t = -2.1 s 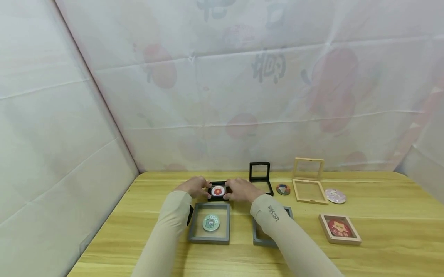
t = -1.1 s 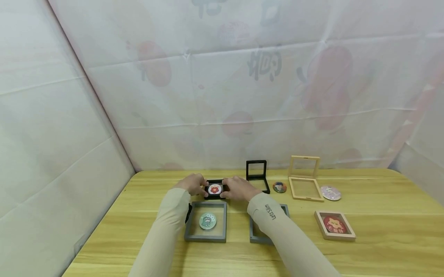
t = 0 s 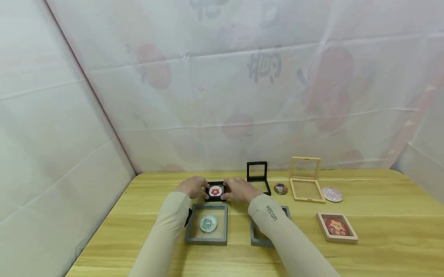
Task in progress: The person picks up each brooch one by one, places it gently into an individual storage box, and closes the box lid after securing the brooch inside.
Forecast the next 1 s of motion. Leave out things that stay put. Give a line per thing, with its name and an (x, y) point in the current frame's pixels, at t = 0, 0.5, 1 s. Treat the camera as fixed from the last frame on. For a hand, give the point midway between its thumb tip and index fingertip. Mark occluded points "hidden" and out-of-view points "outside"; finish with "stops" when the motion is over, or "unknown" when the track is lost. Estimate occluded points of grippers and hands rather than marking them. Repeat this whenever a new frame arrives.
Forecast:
left hand: (210, 197) (215, 189) (221, 188)

